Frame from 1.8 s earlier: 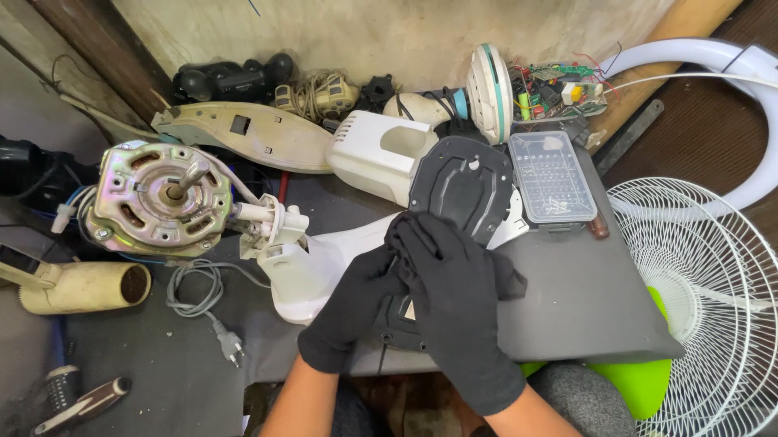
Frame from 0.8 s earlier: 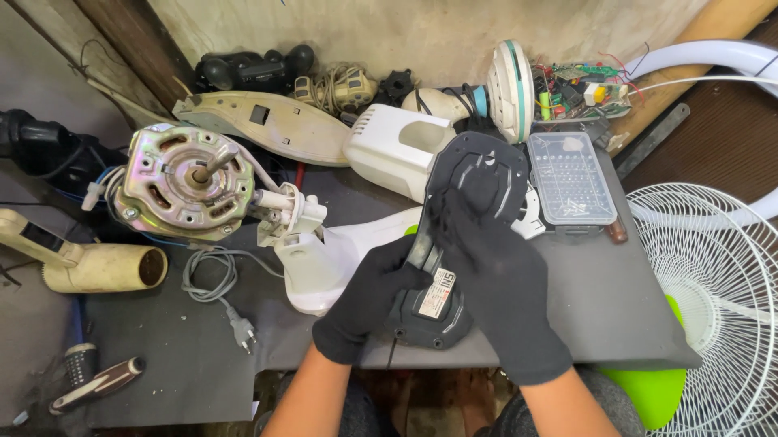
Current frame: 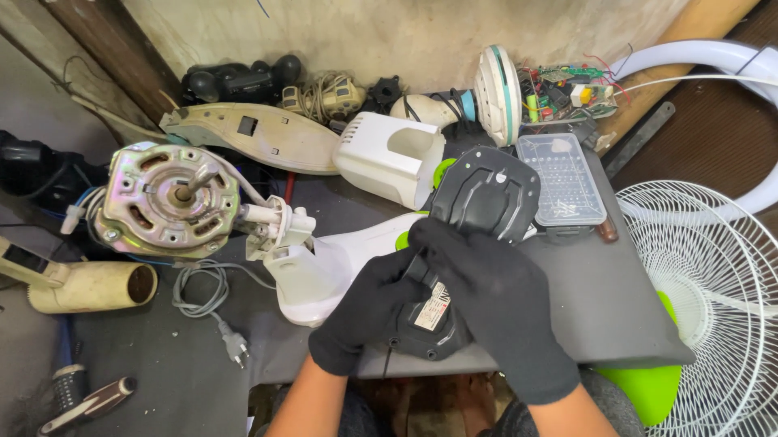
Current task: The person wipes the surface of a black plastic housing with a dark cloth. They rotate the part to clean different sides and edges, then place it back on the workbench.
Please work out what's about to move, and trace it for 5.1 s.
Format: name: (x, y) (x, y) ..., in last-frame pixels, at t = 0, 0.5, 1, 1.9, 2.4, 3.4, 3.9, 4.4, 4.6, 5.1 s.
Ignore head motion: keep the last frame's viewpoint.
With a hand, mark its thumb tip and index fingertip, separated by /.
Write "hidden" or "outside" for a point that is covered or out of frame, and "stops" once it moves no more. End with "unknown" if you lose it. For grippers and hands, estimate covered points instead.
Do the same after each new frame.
black plastic housing plate: (463, 248) (452, 234) (441, 228) (455, 240) (464, 259) (467, 264) (462, 253) (460, 246) (451, 241) (448, 231)
dark cloth: (440, 245) (435, 252) (435, 250) (444, 249) (477, 223) (500, 201) (482, 212) (476, 215) (437, 253) (437, 251)
left hand: (424, 290)/(422, 284) (422, 282)/(432, 260) (419, 278)/(427, 253) (424, 288)/(430, 277) (424, 303)/(434, 291) (427, 304)/(434, 297) (429, 297)/(441, 285) (430, 291)/(446, 268) (423, 291)/(437, 265) (424, 280)/(439, 254)
right hand: (433, 255)/(421, 229) (449, 275)/(424, 235) (445, 264)/(430, 233) (438, 263)/(437, 231) (466, 242)/(472, 208) (495, 209)/(497, 177) (479, 229)/(482, 191) (462, 221)/(474, 189) (428, 264)/(428, 234) (436, 265)/(433, 236)

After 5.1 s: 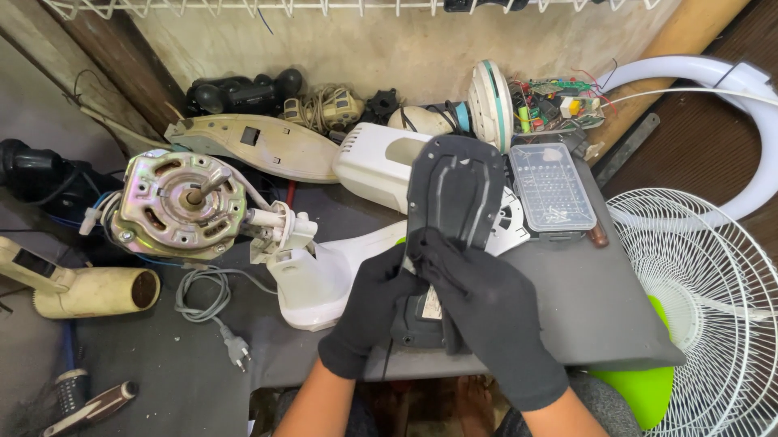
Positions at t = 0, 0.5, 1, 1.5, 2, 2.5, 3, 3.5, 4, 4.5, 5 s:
black plastic housing plate: (445, 237) (451, 242) (448, 244) (448, 248) (454, 261) (445, 253) (444, 247) (432, 225) (421, 207) (416, 203) (419, 201)
dark cloth: (434, 255) (489, 223) (482, 225) (473, 233) (491, 225) (480, 239) (476, 230) (456, 238) (449, 243) (444, 220) (453, 246)
left hand: (422, 284)/(436, 258) (418, 292)/(412, 289) (411, 295)/(404, 293) (410, 291)/(415, 289) (418, 303)/(410, 304) (408, 298)/(406, 297) (407, 291)/(406, 288) (412, 279)/(408, 268) (406, 268)/(407, 254) (403, 258)/(404, 246) (402, 262)/(405, 245)
right hand: (433, 268)/(430, 241) (485, 238)/(495, 203) (479, 239)/(487, 204) (466, 250)/(483, 227) (473, 234)/(500, 204) (469, 250)/(488, 221) (467, 238)/(485, 217) (452, 248)/(463, 227) (440, 252)/(449, 228) (425, 229)/(431, 204) (444, 244)/(445, 221)

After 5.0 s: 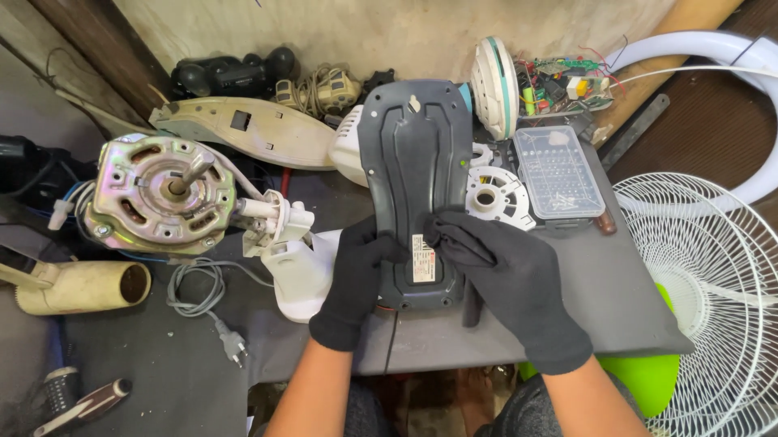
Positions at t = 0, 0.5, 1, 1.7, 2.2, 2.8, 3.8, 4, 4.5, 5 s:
black plastic housing plate: (418, 192) (420, 195) (420, 196) (413, 191) (412, 190) (411, 188) (401, 186) (403, 188) (429, 203) (424, 204)
dark cloth: (456, 240) (458, 243) (457, 237) (442, 265) (435, 276) (446, 254) (459, 256) (445, 268) (436, 243) (421, 252)
left hand: (401, 256)/(404, 239) (405, 254)/(407, 241) (404, 252)/(402, 241) (400, 247)/(399, 235) (399, 243)/(400, 230) (395, 242)/(395, 234) (388, 239)/(388, 229) (395, 227)/(398, 209) (400, 199)/(419, 240) (393, 208)/(409, 245)
right hand: (446, 238)/(447, 214) (452, 234)/(457, 228) (454, 250)/(457, 247) (448, 254)/(457, 246) (434, 262)/(447, 252) (434, 262)/(449, 249) (452, 268)/(462, 250) (442, 273)/(457, 256) (420, 246)/(433, 243) (410, 249)/(417, 227)

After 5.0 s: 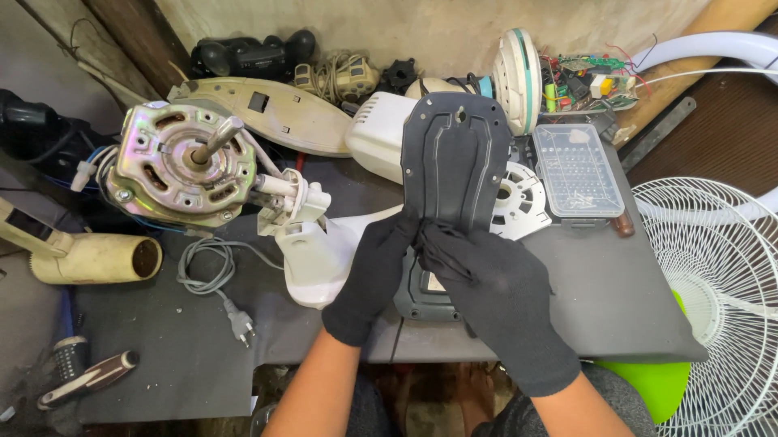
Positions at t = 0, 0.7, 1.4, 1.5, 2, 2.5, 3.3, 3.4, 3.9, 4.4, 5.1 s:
black plastic housing plate: (447, 202) (432, 185) (413, 176) (409, 175) (416, 180) (431, 186) (451, 204) (451, 202) (422, 188) (396, 176) (466, 157)
dark cloth: (444, 250) (442, 286) (451, 280) (472, 265) (464, 270) (466, 260) (451, 252) (473, 224) (451, 240) (441, 260) (529, 252)
left hand: (415, 203)/(429, 242) (404, 199)/(417, 218) (405, 202)/(406, 185) (403, 200)/(405, 186) (409, 203)/(416, 192) (420, 208)/(428, 204) (419, 211)/(430, 250) (413, 215)/(422, 251) (410, 196)/(424, 220) (364, 226)/(409, 197) (467, 218)/(429, 174)
right hand: (432, 246)/(440, 224) (426, 294)/(412, 280) (444, 290)/(432, 266) (460, 277)/(459, 257) (452, 279)/(453, 252) (454, 265)/(453, 244) (437, 255)/(445, 238) (462, 232)/(474, 205) (417, 265)/(417, 227) (398, 302)/(413, 223) (513, 240)/(549, 192)

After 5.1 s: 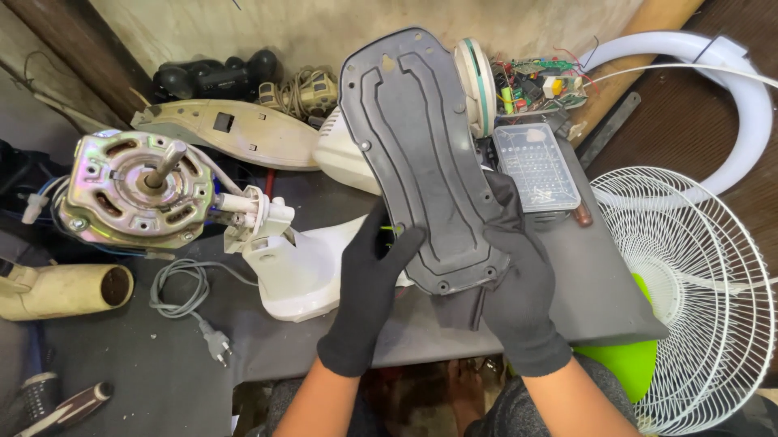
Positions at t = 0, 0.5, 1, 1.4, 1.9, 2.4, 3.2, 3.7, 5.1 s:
black plastic housing plate: (424, 161) (386, 170) (426, 185) (412, 175) (415, 177) (423, 184) (409, 176) (392, 167) (377, 154)
dark cloth: (492, 249) (502, 233) (452, 227) (426, 257) (416, 264) (422, 260) (431, 265) (441, 241) (453, 241)
left hand: (427, 220)/(392, 180) (380, 212)/(384, 194) (403, 230)/(407, 211) (390, 215)/(394, 198) (388, 218)/(396, 203) (390, 219)/(403, 212) (386, 211)/(398, 204) (373, 206)/(382, 196) (367, 203)/(371, 192)
right hand: (476, 238)/(507, 190) (487, 211)/(507, 164) (448, 227)/(448, 195) (417, 248)/(420, 222) (413, 249)/(426, 236) (409, 265)/(424, 252) (416, 261)/(422, 250) (436, 253)/(447, 243) (451, 253)/(456, 248)

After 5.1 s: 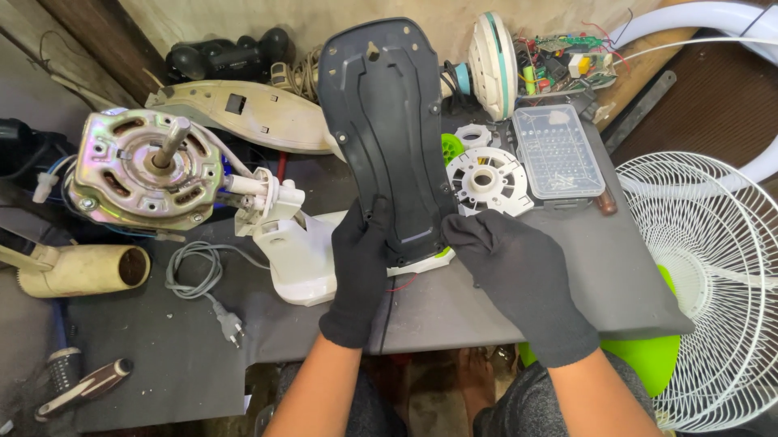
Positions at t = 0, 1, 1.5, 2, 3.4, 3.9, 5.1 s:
black plastic housing plate: (394, 143) (410, 137) (394, 139) (418, 160) (444, 183) (469, 198) (434, 183)
dark cloth: (472, 234) (468, 257) (459, 249) (455, 247) (453, 254) (508, 212) (467, 231)
left hand: (383, 195)/(387, 183) (391, 193)/(397, 185) (384, 203)/(387, 192) (389, 203)/(399, 203) (407, 218)/(408, 217) (422, 223)/(427, 227) (384, 211)/(406, 230)
right hand: (469, 247)/(474, 241) (428, 265)/(439, 256) (426, 253)/(441, 245) (428, 250)/(438, 238) (430, 269)/(429, 252) (502, 216)/(502, 183) (402, 280)/(401, 212)

